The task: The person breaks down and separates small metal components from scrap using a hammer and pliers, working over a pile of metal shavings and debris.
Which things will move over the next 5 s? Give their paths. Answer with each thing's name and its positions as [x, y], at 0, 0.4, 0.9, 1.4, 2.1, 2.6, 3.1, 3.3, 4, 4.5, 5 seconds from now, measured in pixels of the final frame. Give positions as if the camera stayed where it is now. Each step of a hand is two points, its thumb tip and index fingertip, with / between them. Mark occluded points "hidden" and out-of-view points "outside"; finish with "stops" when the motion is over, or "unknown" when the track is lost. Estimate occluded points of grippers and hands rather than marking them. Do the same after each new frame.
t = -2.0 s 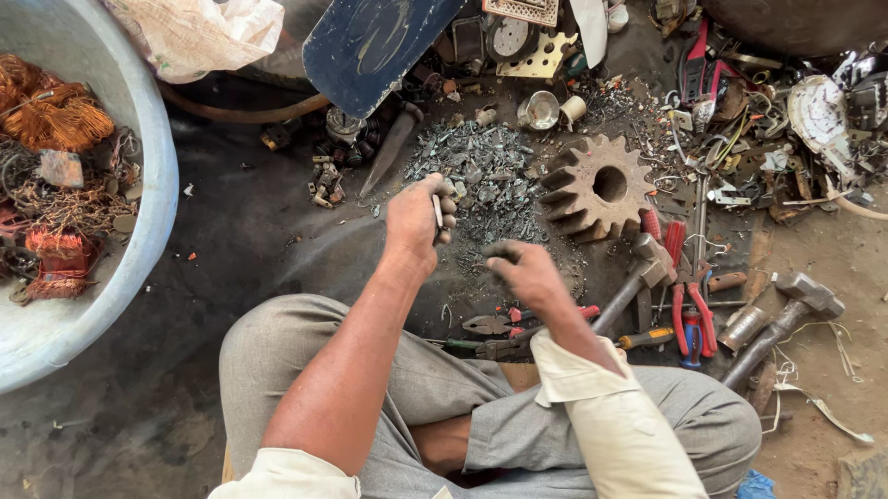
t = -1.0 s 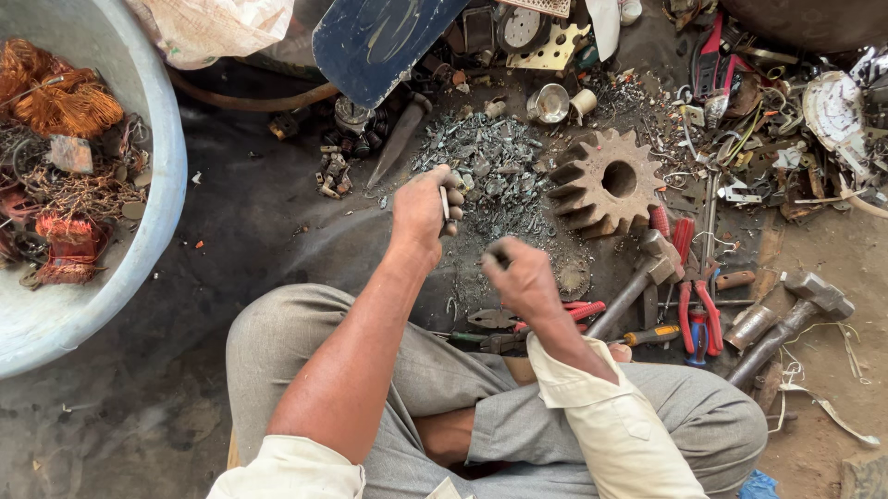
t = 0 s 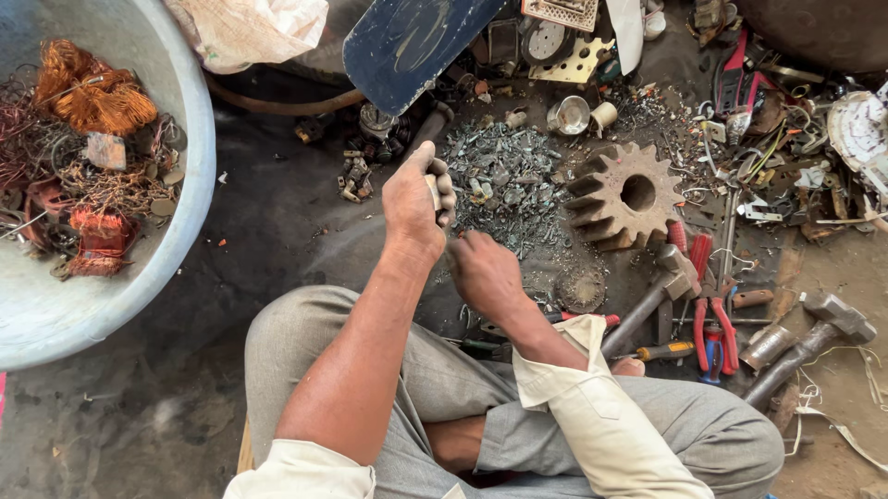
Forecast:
bunch of flat grey metal scrap pieces: [434, 193] [442, 191] [466, 208] [461, 206] [469, 210] [477, 225] [475, 222] [476, 223] [452, 221] [105, 151] [99, 146]
left hand: [425, 144]/[437, 167] [433, 145]/[444, 167] [468, 165]/[476, 190] [468, 162]/[471, 188] [475, 167]/[483, 192] [482, 184]/[490, 209] [480, 181]/[486, 206] [483, 184]/[486, 207] [478, 179]/[476, 206] [32, 65]/[53, 101] [493, 223]/[498, 246]
right hand: [451, 259]/[455, 252] [465, 275]/[463, 259] [524, 234]/[526, 241] [522, 267]/[512, 257] [507, 260]/[517, 265] [513, 248]/[515, 237] [518, 265]/[517, 268] [518, 266]/[521, 254] [539, 235]/[539, 228] [509, 251]/[517, 244] [527, 254]/[523, 241]

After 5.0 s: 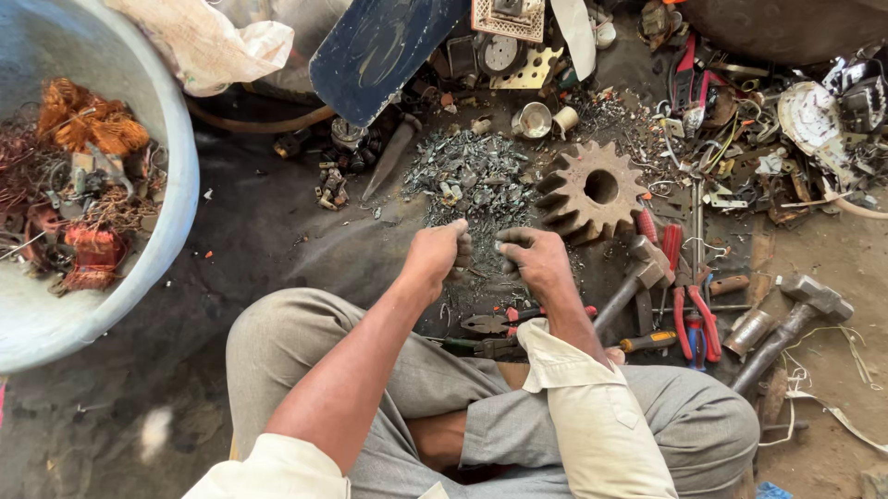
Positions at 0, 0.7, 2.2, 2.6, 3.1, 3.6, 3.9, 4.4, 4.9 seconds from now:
handful of tiny metal bits: hidden [441, 225] [454, 233] [458, 237] [456, 236] [461, 241] [453, 231] stops
left hand: [464, 219]/[470, 241] [432, 186]/[445, 208] [457, 195]/[466, 224] [462, 198]/[471, 228] [460, 198]/[469, 226] [465, 202]/[475, 231] [456, 195]/[466, 224] [454, 193]/[467, 223] [448, 186]/[460, 217]
right hand: [500, 248]/[496, 237] [515, 239]/[511, 229] [510, 240]/[512, 235] [498, 255]/[506, 256] [501, 260]/[501, 255] [500, 245]/[495, 242] [497, 258]/[500, 257] [484, 258]/[484, 243] [493, 269]/[495, 262]

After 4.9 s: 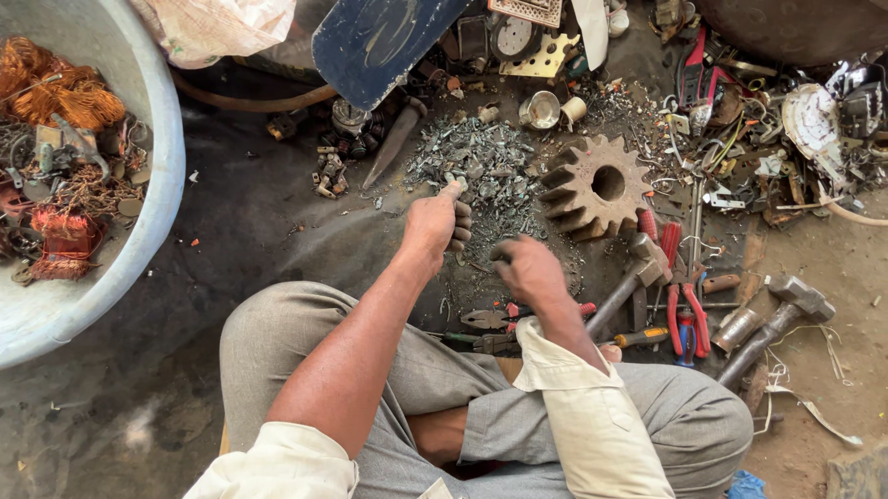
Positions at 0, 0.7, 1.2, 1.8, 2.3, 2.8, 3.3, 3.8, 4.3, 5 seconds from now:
handful of tiny metal bits: [455, 225] [459, 232] [456, 223] [448, 217] [437, 206] [441, 205] [446, 209] [457, 224] [453, 223] [439, 212]
left hand: [455, 179]/[466, 213] [462, 188]/[473, 220] [454, 179]/[466, 211] [441, 178]/[457, 203] [420, 162]/[440, 183] [428, 164]/[447, 189] [440, 168]/[457, 195] [458, 180]/[469, 212] [430, 169]/[470, 202] [424, 165]/[455, 197]
right hand: [496, 267]/[498, 259] [500, 228]/[500, 218] [501, 231]/[499, 223] [498, 226]/[488, 214] [474, 242]/[483, 231] [474, 246]/[487, 246] [504, 232]/[511, 225] [490, 223]/[485, 217] [487, 229]/[491, 225] [473, 250]/[474, 241]

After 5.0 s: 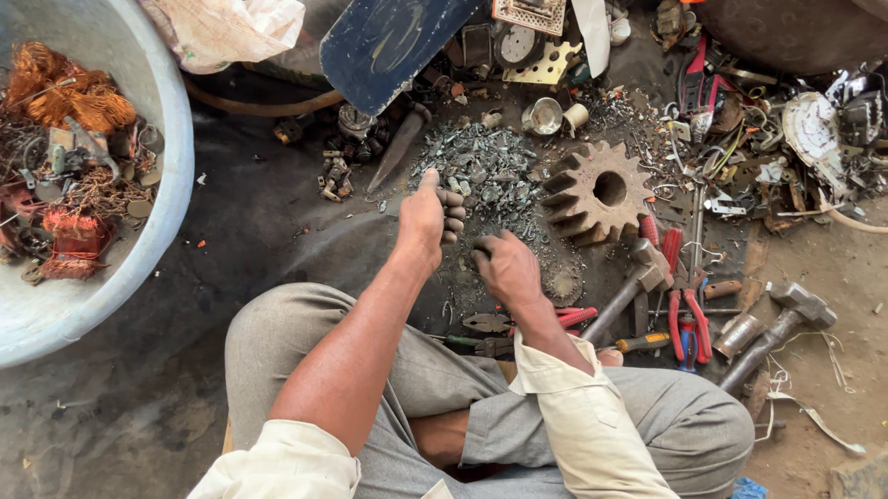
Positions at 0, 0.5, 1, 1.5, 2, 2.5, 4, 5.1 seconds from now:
handful of tiny metal bits: [444, 216] [461, 233] [435, 210] [440, 208] stops
left hand: [430, 170]/[460, 202] [457, 184]/[476, 219] [418, 162]/[436, 192] [423, 162]/[441, 192] [423, 164]/[443, 194] [427, 165]/[447, 195] stops
right hand: [477, 254]/[478, 246] [498, 235]/[496, 227] [518, 269]/[505, 260] [464, 293]/[466, 283] [483, 281]/[477, 267] [467, 293]/[471, 282] [493, 276]/[493, 259] [496, 285]/[505, 273]

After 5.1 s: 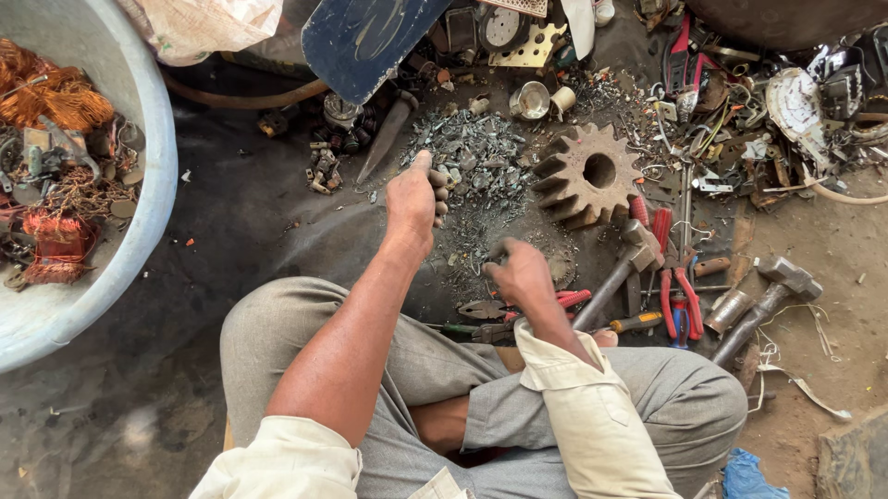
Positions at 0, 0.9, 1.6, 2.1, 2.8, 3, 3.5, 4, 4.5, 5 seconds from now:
handful of tiny metal bits: [434, 198] [451, 218] [448, 215] [440, 205] [439, 204] [439, 203] [442, 206] [442, 214] [439, 209] [368, 165]
left hand: [421, 152]/[439, 183] [447, 168]/[461, 203] [433, 164]/[462, 196] [421, 156]/[452, 187] [423, 156]/[451, 186] [422, 156]/[451, 186] [425, 157]/[453, 189] [433, 164]/[456, 197] [430, 163]/[453, 195] [329, 117]/[377, 133]
right hand: [488, 269]/[497, 257] [509, 243]/[498, 210] [500, 240]/[499, 229] [501, 248]/[490, 252] [513, 227]/[514, 215] [487, 243]/[490, 233] [483, 241]/[489, 229] [494, 216]/[487, 216] [477, 232]/[479, 228] [414, 223]/[417, 213]

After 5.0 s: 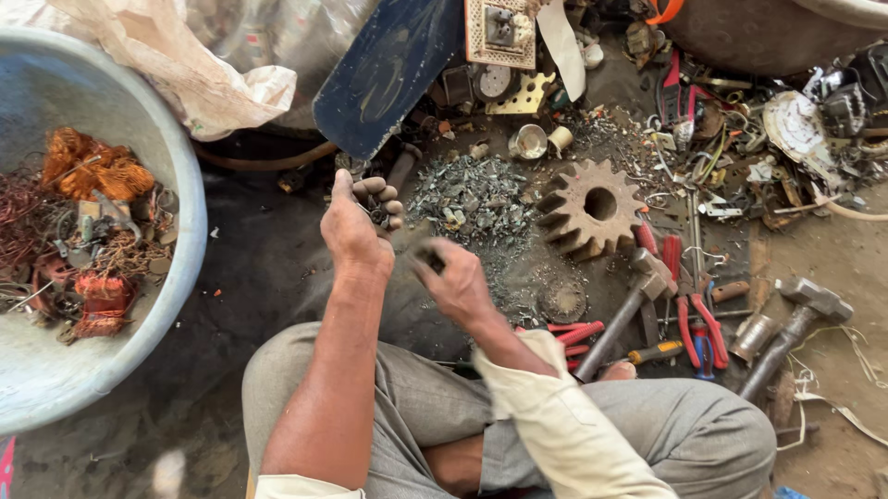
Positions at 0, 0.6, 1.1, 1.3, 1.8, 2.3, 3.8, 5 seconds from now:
handful of tiny metal bits: [372, 211] [392, 209] [407, 213] [406, 216] [409, 216] [412, 217] [426, 229] [433, 232]
left hand: [335, 172]/[378, 182] [362, 172]/[398, 188] [381, 174]/[415, 193] [381, 175]/[414, 195] unknown
right hand: [420, 260]/[423, 250] [489, 273]/[488, 261] [466, 282]/[469, 263] [483, 277]/[484, 274] [479, 269]/[478, 269] [493, 264]/[491, 261] [500, 261]/[499, 251] [489, 258]/[491, 249]

